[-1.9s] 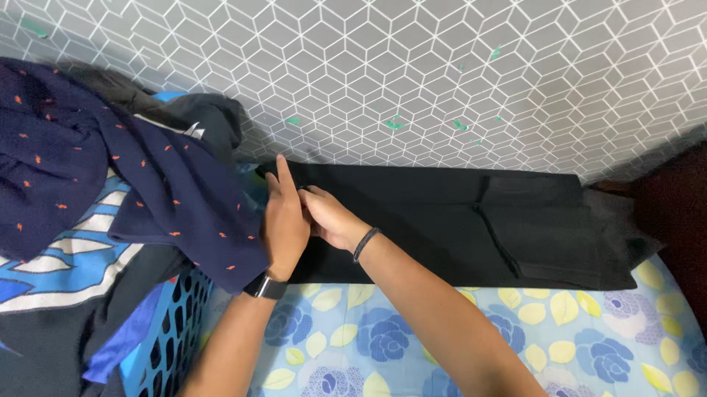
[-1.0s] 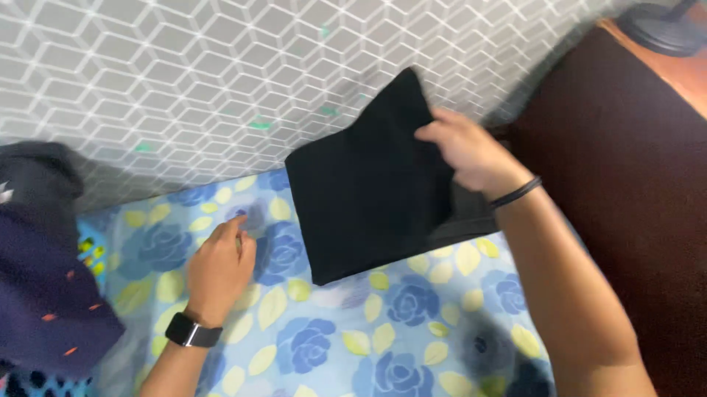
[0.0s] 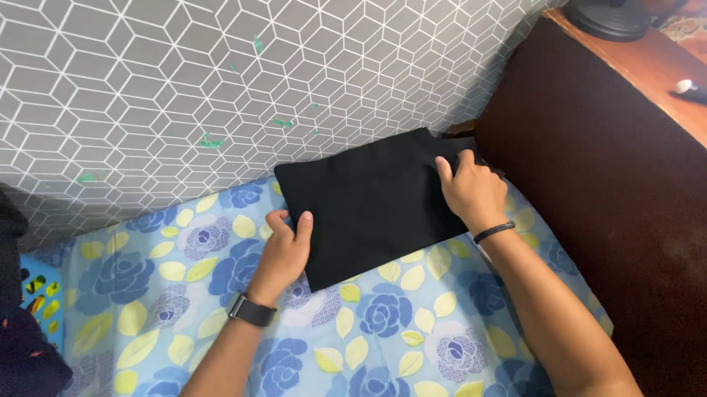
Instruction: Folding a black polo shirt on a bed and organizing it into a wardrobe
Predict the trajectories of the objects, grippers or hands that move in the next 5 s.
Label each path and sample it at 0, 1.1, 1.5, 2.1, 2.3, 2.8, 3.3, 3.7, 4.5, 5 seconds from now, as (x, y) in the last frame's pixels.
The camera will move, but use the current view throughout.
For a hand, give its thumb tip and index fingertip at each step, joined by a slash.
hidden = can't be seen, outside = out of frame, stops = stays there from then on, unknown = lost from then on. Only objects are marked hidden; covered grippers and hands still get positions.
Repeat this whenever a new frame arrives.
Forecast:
black polo shirt: (376, 206) (323, 297) (325, 293) (319, 290) (319, 290) (319, 290) (316, 291) (322, 296) stops
left hand: (309, 213)/(287, 217) (199, 289)/(209, 303) (197, 255)/(200, 270) (310, 326)/(290, 279) (314, 330)/(291, 281) (207, 260)/(188, 271) (205, 249)/(187, 258) (229, 293)/(210, 315) outside/(231, 376) outside
right hand: (440, 163)/(462, 159) (371, 212)/(386, 198) (377, 206)/(375, 194) (296, 338)/(291, 280) (321, 323)/(323, 265) (336, 291)/(349, 233) (331, 270)/(350, 220) (328, 287)/(321, 243) (426, 342)/(424, 312) (456, 328)/(419, 316)

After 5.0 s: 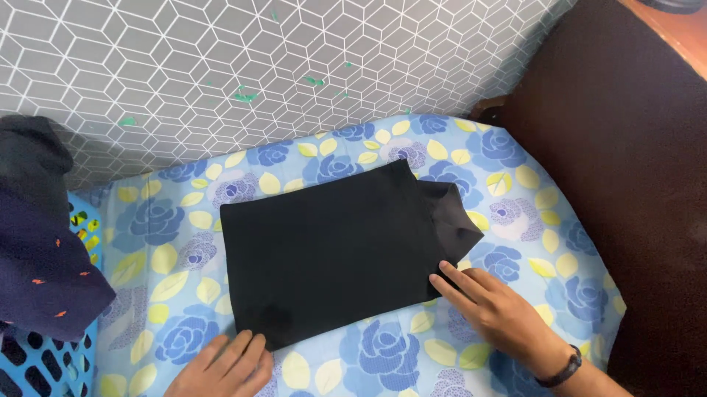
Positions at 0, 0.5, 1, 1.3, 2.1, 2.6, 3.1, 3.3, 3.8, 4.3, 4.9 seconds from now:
black polo shirt: (342, 254) (342, 254) (342, 254) (342, 254) (342, 254) (342, 254) (345, 252) (344, 251) (346, 253) (353, 239) (389, 231)
left hand: (264, 365)/(266, 357) (255, 365)/(258, 353) (247, 373)/(251, 354) (248, 360)/(245, 345) (272, 239)/(239, 209) (236, 238)/(222, 217) (251, 246)/(225, 273) (256, 252)/(224, 278) (253, 256)/(224, 288) (286, 209)/(293, 222) (394, 197)/(381, 222)
right hand: (471, 290)/(436, 276) (462, 292)/(440, 275) (464, 279)/(442, 266) (449, 288)/(440, 258) (355, 246)/(368, 196) (360, 248)/(377, 195) (317, 268)/(315, 216) (322, 264)/(317, 207) (346, 236)/(328, 206) (364, 209)/(335, 200) (397, 176)/(370, 203)

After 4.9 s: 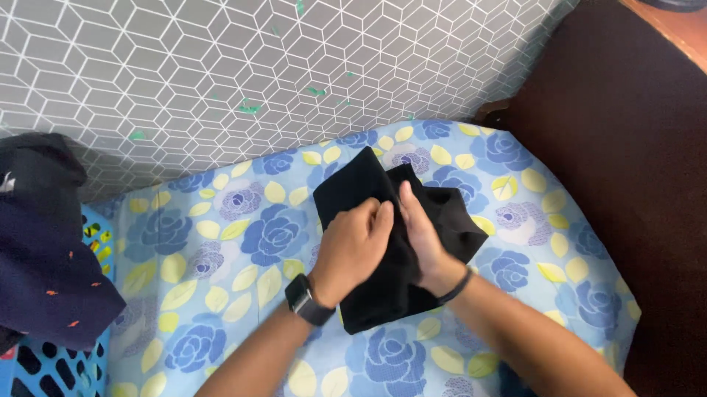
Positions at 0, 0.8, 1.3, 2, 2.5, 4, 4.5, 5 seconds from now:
black polo shirt: (389, 240) (403, 239) (399, 239) (356, 247) (357, 252) (362, 237) (361, 231) (360, 228)
left hand: (392, 206)/(381, 231) (425, 277)/(422, 237) (424, 306)/(434, 282) (314, 252)/(320, 246) (350, 223)/(339, 185) (355, 266)/(360, 269) (354, 273)/(361, 264) (340, 280)/(361, 273)
right hand: (397, 185)/(371, 212) (395, 208)/(392, 181) (385, 185)/(385, 170) (376, 202)/(373, 177) (355, 214)/(351, 178) (386, 296)/(377, 299) (384, 288)/(372, 279) (391, 277)/(374, 271)

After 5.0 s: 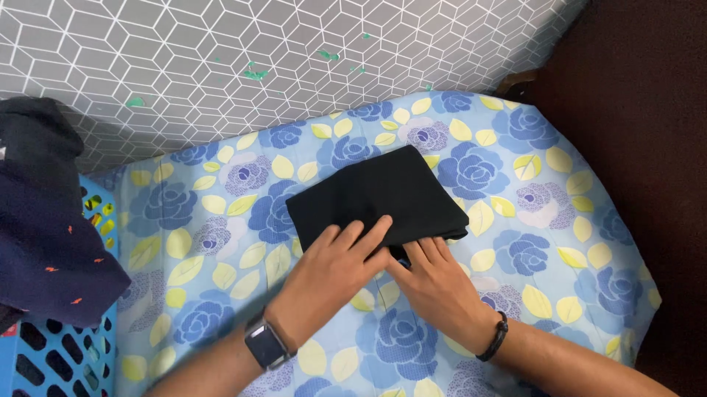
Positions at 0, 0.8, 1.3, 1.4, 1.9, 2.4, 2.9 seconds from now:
black polo shirt: (376, 207) (374, 213) (374, 213) (374, 214) (381, 241) (390, 242) (375, 259)
left hand: (353, 261)/(376, 254) (369, 283)/(367, 272) (361, 268)/(366, 263) (361, 266)/(366, 262) (416, 338)/(405, 308) (343, 205)/(352, 208) (314, 233)/(320, 215)
right hand: (407, 259)/(388, 252) (401, 255)/(383, 240) (405, 291)/(400, 277) (409, 293)/(408, 292) (416, 242)/(420, 221) (442, 195)/(427, 203) (398, 192)/(380, 185)

